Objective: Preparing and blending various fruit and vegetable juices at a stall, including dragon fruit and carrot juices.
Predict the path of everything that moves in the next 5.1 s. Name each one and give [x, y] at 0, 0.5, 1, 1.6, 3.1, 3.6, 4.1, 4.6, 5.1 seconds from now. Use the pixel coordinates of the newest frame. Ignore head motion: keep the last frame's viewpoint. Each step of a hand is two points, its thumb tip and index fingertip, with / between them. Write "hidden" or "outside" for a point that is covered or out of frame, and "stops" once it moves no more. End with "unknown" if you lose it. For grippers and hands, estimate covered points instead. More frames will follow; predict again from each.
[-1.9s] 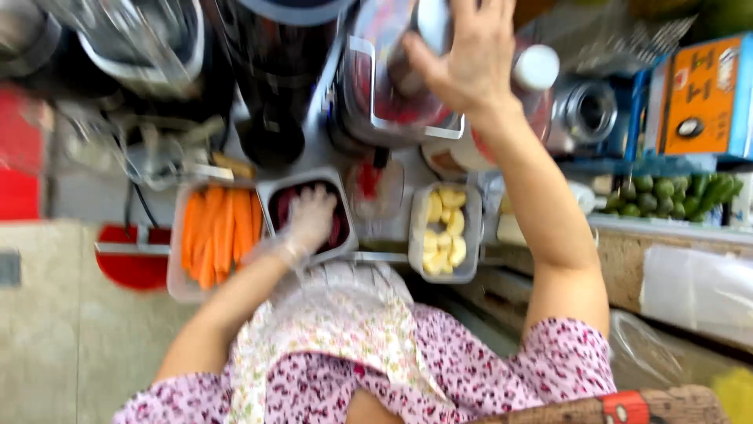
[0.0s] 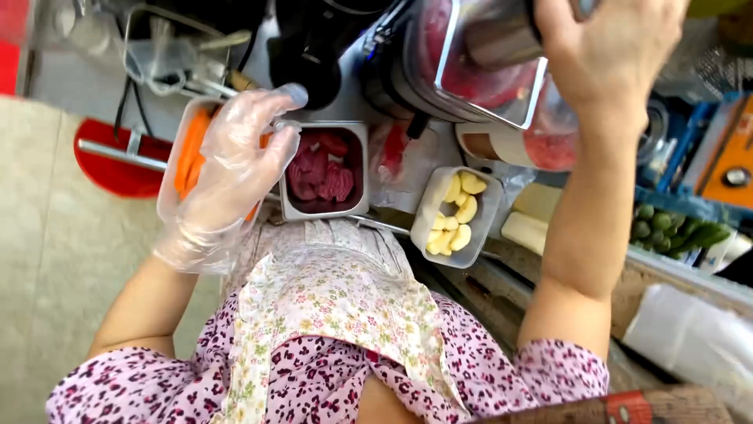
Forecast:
handful of beetroot pieces: hidden hidden hidden [307, 148] outside hidden hidden hidden hidden
left hand: [294, 133]/[293, 103] [308, 195]/[311, 193] [300, 194]/[298, 184] [293, 176]/[299, 166] [534, 19]/outside [499, 44]/outside [342, 204]/[344, 183] [302, 218]/[303, 217] [298, 241]/[296, 241]

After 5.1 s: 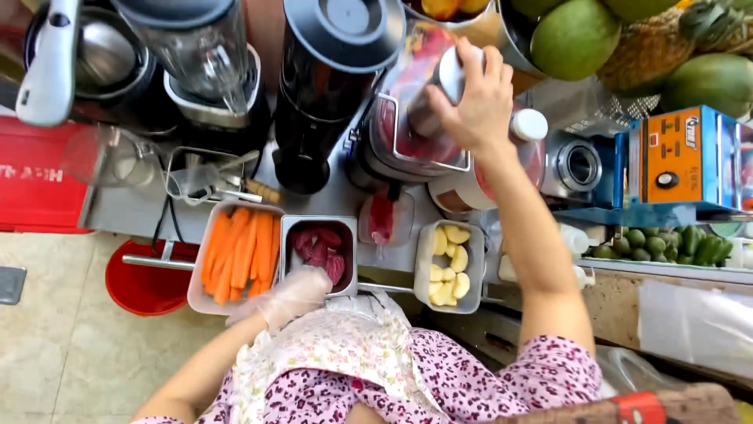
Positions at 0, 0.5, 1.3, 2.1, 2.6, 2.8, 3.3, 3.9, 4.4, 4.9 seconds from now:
black juicer pusher with silver cap: [449, 78] [444, 97] [464, 87] [464, 87] [464, 87] [464, 87] [475, 85] outside outside [520, 24]
dark plastic measuring jug: [302, 168] [302, 168] [302, 168] [325, 191] [353, 195] [399, 207] [542, 179] [549, 109] [532, 96] [530, 152]
left hand: [318, 324]/[316, 324] [323, 280]/[324, 269] [299, 252]/[288, 257] [291, 269]/[290, 268] [323, 151]/[322, 117] [434, 72]/[440, 36] [481, 116]/[508, 48] outside outside [584, 18]/outside
right hand: [430, 107]/[461, 56] [428, 101]/[458, 54] [345, 188]/[361, 165] [315, 217]/[346, 165] [340, 223]/[385, 162] [382, 238]/[443, 167] [510, 201]/[598, 145] [521, 132]/[614, 44] [512, 126]/[584, 15] [503, 184]/[588, 99]

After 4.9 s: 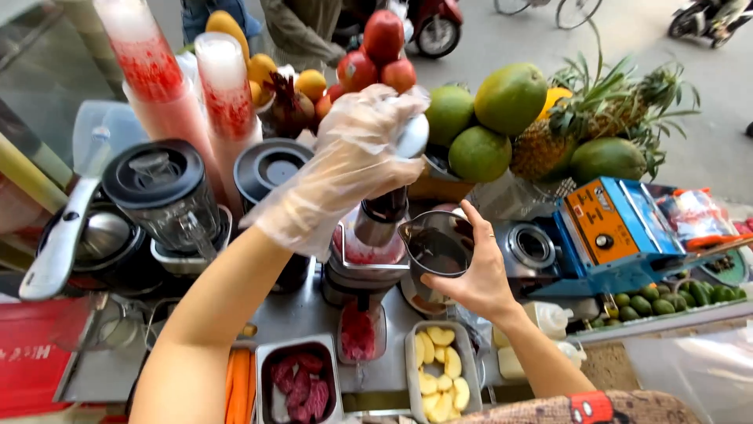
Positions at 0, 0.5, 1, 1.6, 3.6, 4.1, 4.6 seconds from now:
black juicer pusher with silver cap: [398, 163] [389, 205] [385, 202] [385, 202] hidden [507, 197] [504, 193]
dark plastic measuring jug: [439, 247] [330, 315] [288, 310] [279, 310] [281, 287] [281, 287] hidden
bunch of carrot sticks: [240, 384] [240, 384] [240, 384] [240, 384] [230, 367] [242, 330] [380, 174]
left hand: [416, 158]/[420, 94] [397, 206]/[394, 153] [196, 334]/[184, 301] [218, 361]/[216, 337] [261, 377]/[234, 339] [244, 335]/[257, 306] [389, 166]/[400, 159]
right hand: [425, 278]/[465, 200] [326, 349]/[345, 272] [287, 340]/[300, 284] [273, 336]/[295, 291] unknown

